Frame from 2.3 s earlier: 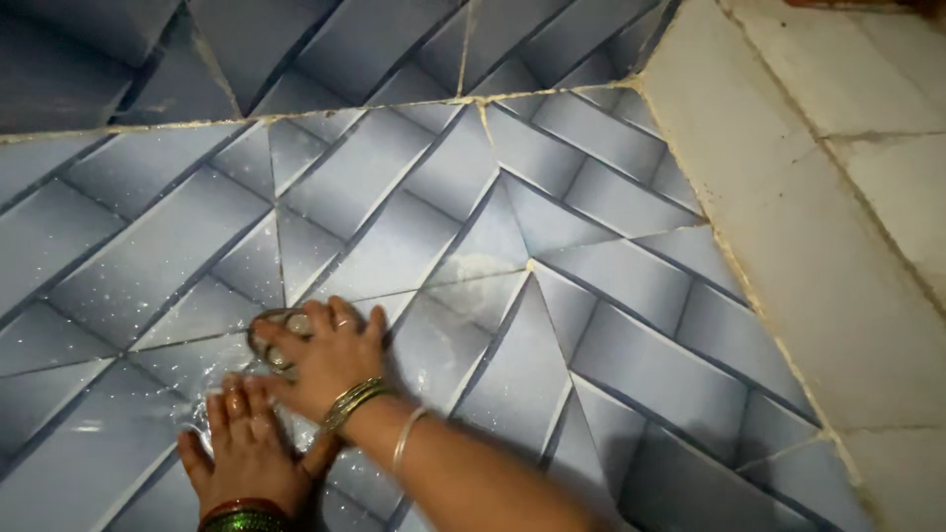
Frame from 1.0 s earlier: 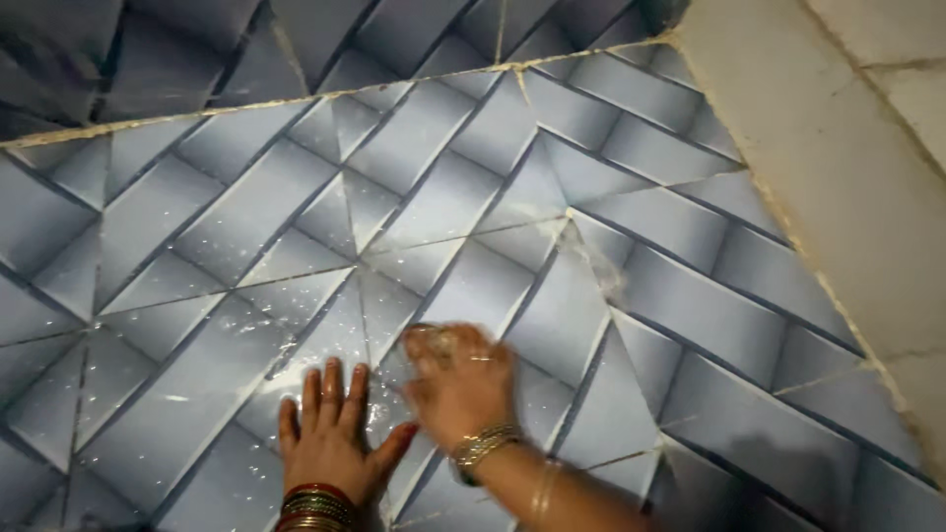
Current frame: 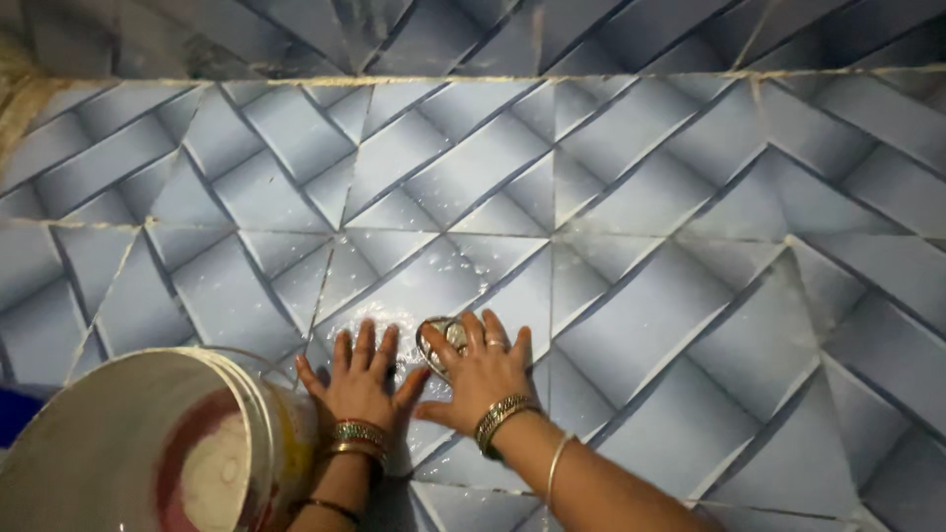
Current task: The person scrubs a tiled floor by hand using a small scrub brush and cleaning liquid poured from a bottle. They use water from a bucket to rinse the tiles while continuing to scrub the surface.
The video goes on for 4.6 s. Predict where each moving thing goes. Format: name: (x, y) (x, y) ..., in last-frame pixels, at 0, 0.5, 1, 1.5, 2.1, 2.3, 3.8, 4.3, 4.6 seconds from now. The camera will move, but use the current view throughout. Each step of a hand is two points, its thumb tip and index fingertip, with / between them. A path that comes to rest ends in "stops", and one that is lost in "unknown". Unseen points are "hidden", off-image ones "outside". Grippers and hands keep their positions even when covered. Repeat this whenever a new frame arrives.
oval scrub brush: (455, 349) (384, 360) (281, 335) (277, 338) (267, 296) (241, 245) (128, 306) stops
left hand: (425, 375)/(389, 329) (358, 362)/(323, 328) (279, 356)/(252, 341) (288, 358)/(266, 336) (313, 332)/(254, 326) (289, 288)/(228, 280) (7, 413)/outside (32, 316)/outside outside
right hand: (413, 420)/(426, 329) (366, 446)/(374, 339) (301, 416)/(270, 324) (300, 417)/(276, 328) (309, 344)/(249, 303) (284, 299)/(221, 259) (41, 379)/(4, 312) outside outside

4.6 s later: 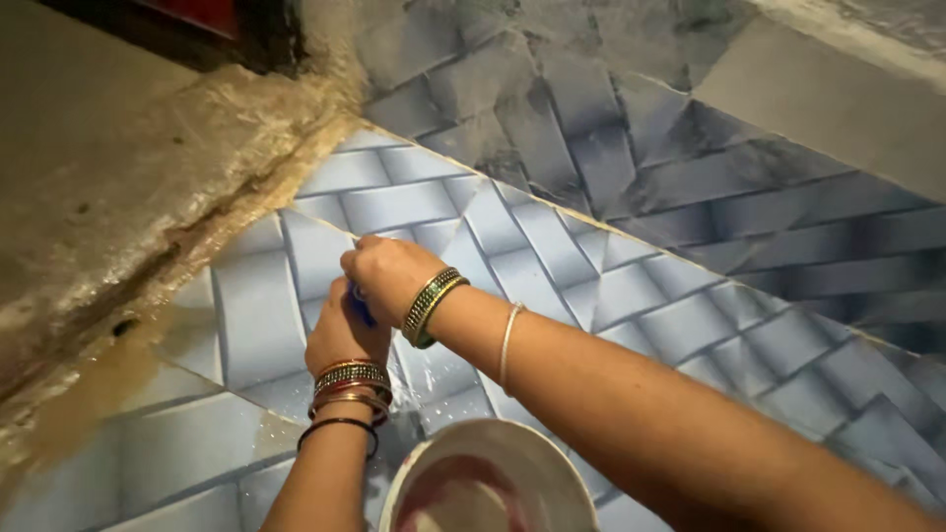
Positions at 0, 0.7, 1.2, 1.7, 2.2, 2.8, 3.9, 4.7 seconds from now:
blue cleaner bottle: (362, 313) (354, 323) (344, 330) hidden hidden (364, 307) (367, 313) (364, 239)
left hand: (378, 289)/(353, 285) (366, 338)/(349, 302) (359, 339)/(341, 313) (337, 345)/(322, 342) (339, 370)/(315, 344) (364, 327)/(338, 299) (379, 266)/(335, 223) (368, 255)/(334, 241)
right hand: (364, 288)/(362, 276) (348, 320)/(354, 308) (345, 314)/(340, 306) (338, 327)/(329, 318) (330, 343)/(335, 322) (431, 300)/(435, 310) (392, 257)/(363, 273) (358, 271)/(359, 243)

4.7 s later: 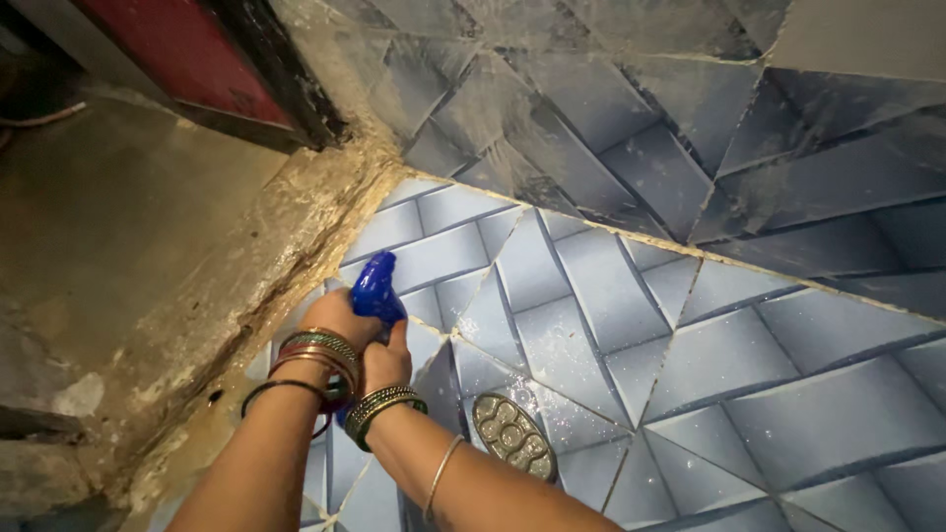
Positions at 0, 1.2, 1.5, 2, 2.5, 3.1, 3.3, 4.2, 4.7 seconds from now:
blue cleaner bottle: (370, 313) (350, 277) (354, 275) (363, 270) (340, 356) (371, 384) (368, 392) (372, 395) (363, 387)
small white bottle cap: hidden hidden hidden hidden hidden hidden (352, 336) (360, 353) (351, 361)
left hand: (381, 326)/(357, 312) (350, 287)/(328, 275) (349, 272)/(333, 265) (384, 243)/(349, 250) (335, 354)/(301, 325) (368, 389)/(348, 355) (373, 394)/(352, 350) (382, 394)/(366, 359) (377, 401)/(363, 361)
right hand: (371, 343)/(379, 313) (334, 305)/(321, 303) (332, 311)/(320, 309) (340, 292)/(322, 287) (375, 338)/(377, 332) (365, 341)/(359, 323) (349, 346)/(342, 331) (366, 359)/(356, 344) (346, 354)/(347, 355)

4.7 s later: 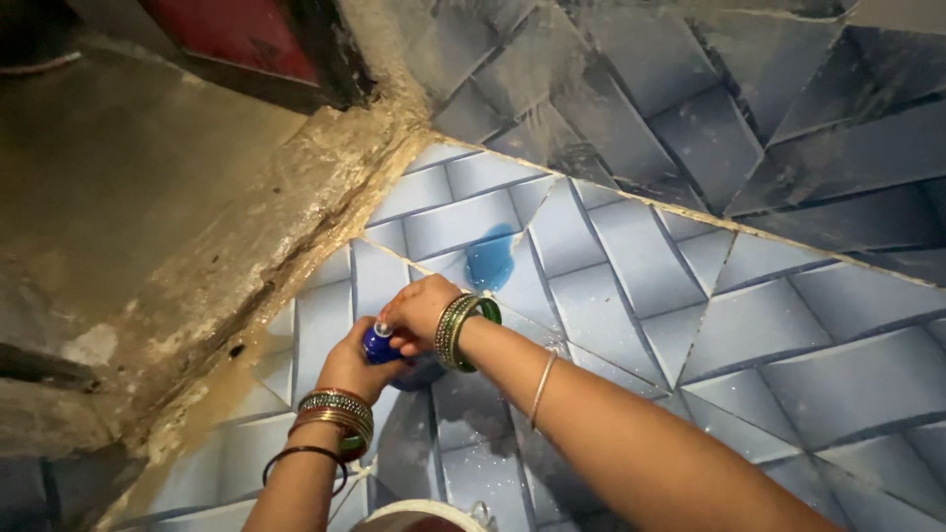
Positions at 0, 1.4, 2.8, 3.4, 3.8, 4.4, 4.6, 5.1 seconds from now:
blue cleaner bottle: (392, 355) (424, 360) outside outside outside outside outside outside
small white bottle cap: (383, 328) hidden outside outside outside outside outside outside
left hand: (407, 367)/(390, 329) (426, 367)/(397, 324) outside outside outside outside outside outside
right hand: (378, 321)/(378, 322) (405, 329)/(393, 317) outside outside outside outside outside outside

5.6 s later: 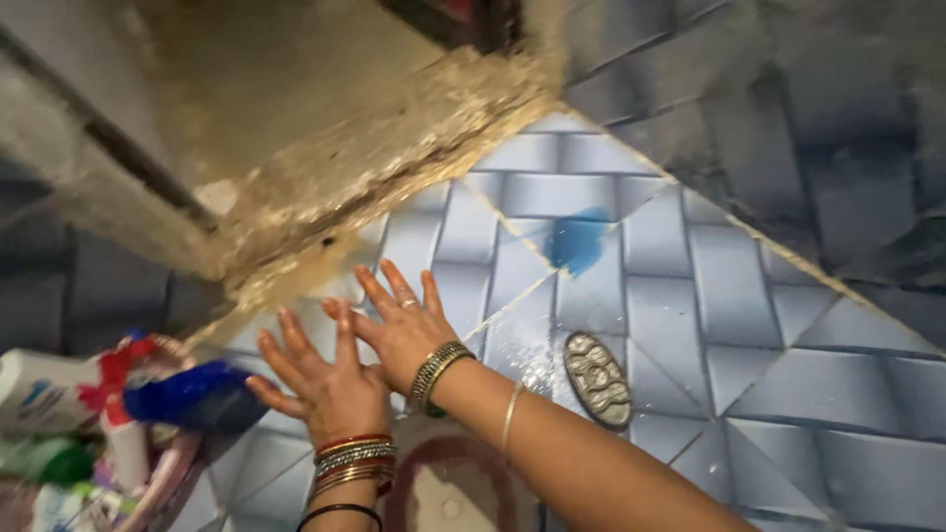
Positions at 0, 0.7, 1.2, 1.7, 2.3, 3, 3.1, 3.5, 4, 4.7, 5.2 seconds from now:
oval scrub brush: (597, 380) (597, 341) (581, 295) (549, 264) (581, 227) (606, 184) (657, 184) (512, 219) (591, 244) (502, 252) (547, 173)
left hand: (370, 366)/(344, 302) (500, 331)/(537, 292) (502, 350)/(534, 291) (523, 352)/(539, 284) (532, 329)/(527, 261) (547, 303)/(540, 239) (547, 300)/(540, 236) (520, 323)/(493, 236) (503, 283)/(485, 257) (473, 255)/(462, 233) (482, 258)/(460, 234)
right hand: (363, 368)/(328, 301) (553, 382)/(566, 308) (557, 327)/(577, 289) (543, 297)/(556, 261) (566, 255)/(583, 233) (593, 213)/(605, 189) (640, 205)/(660, 185) (505, 272)/(499, 245) (586, 276)/(579, 255) (486, 294)/(483, 268) (531, 227)/(533, 196)

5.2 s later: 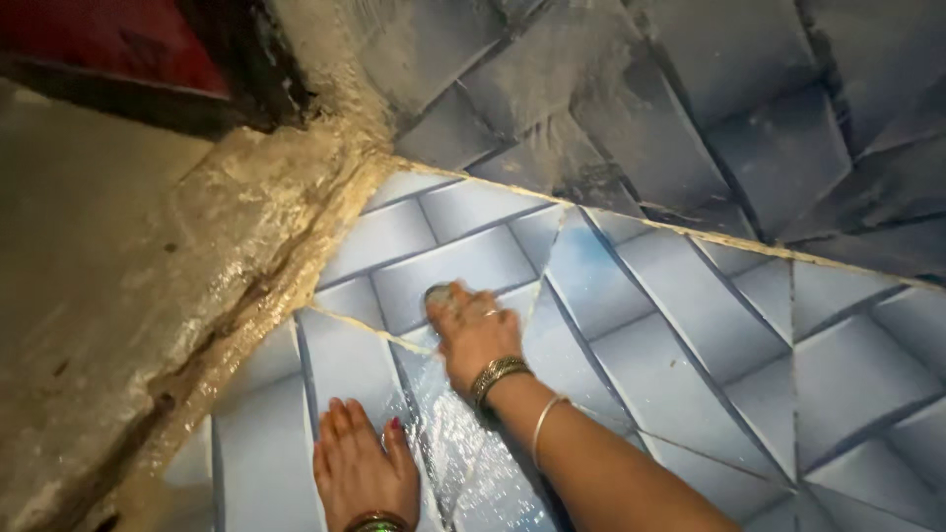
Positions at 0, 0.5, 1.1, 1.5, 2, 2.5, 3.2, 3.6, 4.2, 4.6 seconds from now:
oval scrub brush: (449, 313) (375, 285) (374, 305) (397, 246) (431, 267) (564, 262) (588, 309) (608, 302) (686, 258) (642, 270)
right hand: (443, 361)/(428, 316) (397, 294)/(370, 255) (401, 258)/(385, 218) (414, 259)/(403, 222) (446, 298)/(435, 262) (551, 285)/(549, 263) (586, 334)/(582, 298) (610, 327)/(604, 283) (684, 300)/(674, 261) (646, 304)/(635, 271)

